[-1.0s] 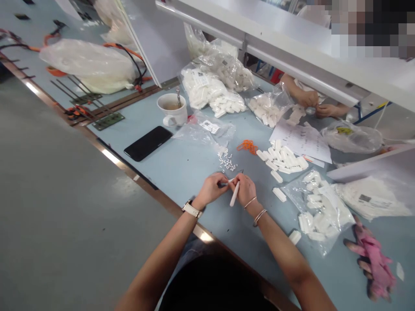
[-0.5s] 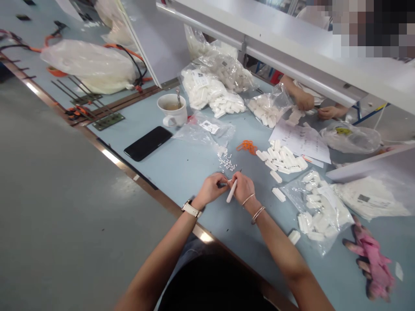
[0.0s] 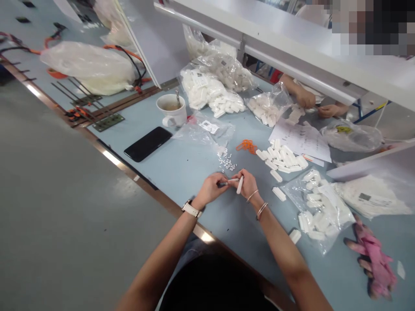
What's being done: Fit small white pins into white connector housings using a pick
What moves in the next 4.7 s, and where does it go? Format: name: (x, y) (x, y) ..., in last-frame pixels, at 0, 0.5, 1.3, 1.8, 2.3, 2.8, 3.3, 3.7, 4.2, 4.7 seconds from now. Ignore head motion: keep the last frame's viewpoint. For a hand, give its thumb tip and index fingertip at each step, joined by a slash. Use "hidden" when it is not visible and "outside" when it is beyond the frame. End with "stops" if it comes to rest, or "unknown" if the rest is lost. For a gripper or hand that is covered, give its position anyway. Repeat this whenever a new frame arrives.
white-handled pick: (240, 184) (242, 189) (237, 194) stops
left hand: (230, 185)/(227, 185) (229, 184)/(227, 184) (223, 179)/(223, 180) (219, 173)/(219, 175) (219, 176)/(219, 179) (223, 183)/(223, 184) (224, 183)/(223, 181) (217, 170)/(217, 172) (222, 180)/(222, 182) (226, 184)/(227, 184)
right hand: (229, 180)/(239, 179) (230, 183)/(240, 184) (230, 186)/(232, 187) (229, 186)/(232, 187) (229, 186)/(230, 186) stops

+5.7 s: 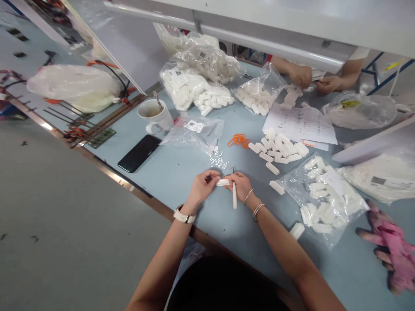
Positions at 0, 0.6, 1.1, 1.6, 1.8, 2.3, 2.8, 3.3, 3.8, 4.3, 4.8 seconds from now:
left hand: (219, 177)/(220, 176) (212, 167)/(213, 170) (221, 183)/(222, 182) (222, 183)/(224, 184) (221, 183)/(224, 184) (222, 183)/(225, 185) (220, 182)/(223, 181) (223, 168)/(225, 169) (217, 172)/(219, 176) (223, 182)/(224, 183) (223, 182)/(225, 183)

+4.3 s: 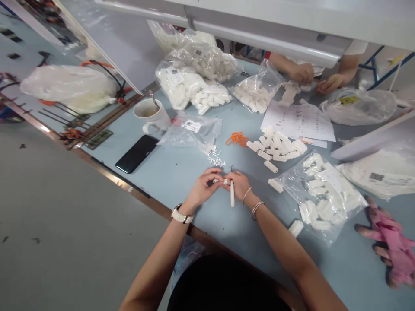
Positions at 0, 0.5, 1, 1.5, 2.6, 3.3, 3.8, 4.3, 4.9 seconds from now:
left hand: (221, 181)/(223, 182) (221, 181)/(224, 183) (224, 183)/(222, 181) (217, 174)/(220, 174) (223, 183)/(225, 184) (223, 182)/(224, 183) (210, 170)/(213, 171) (216, 170)/(218, 172) (222, 183)/(225, 183)

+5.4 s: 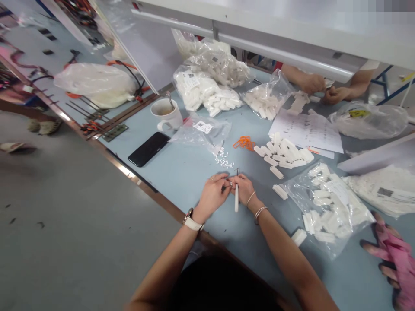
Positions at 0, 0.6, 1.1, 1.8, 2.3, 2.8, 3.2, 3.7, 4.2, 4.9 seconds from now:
left hand: (228, 186)/(230, 188) (230, 185)/(229, 185) (226, 169)/(228, 171) (226, 184)/(226, 186) (228, 186)/(229, 187) (226, 181)/(226, 180) (219, 167)/(221, 170) (224, 182)/(224, 184) (227, 185)/(228, 188) (227, 188)/(225, 183)

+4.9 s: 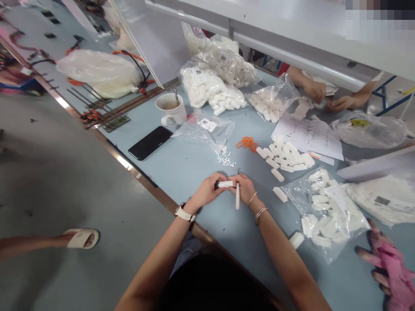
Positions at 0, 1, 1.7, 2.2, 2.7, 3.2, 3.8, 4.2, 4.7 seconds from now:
white-handled pick: (238, 194) (261, 185) (260, 184) (258, 185) (256, 184) (252, 182) stops
right hand: (228, 186)/(234, 187) (259, 177)/(246, 185) (254, 178)/(247, 188) (249, 180)/(244, 189) (247, 178)/(243, 188) (241, 177)/(240, 187) stops

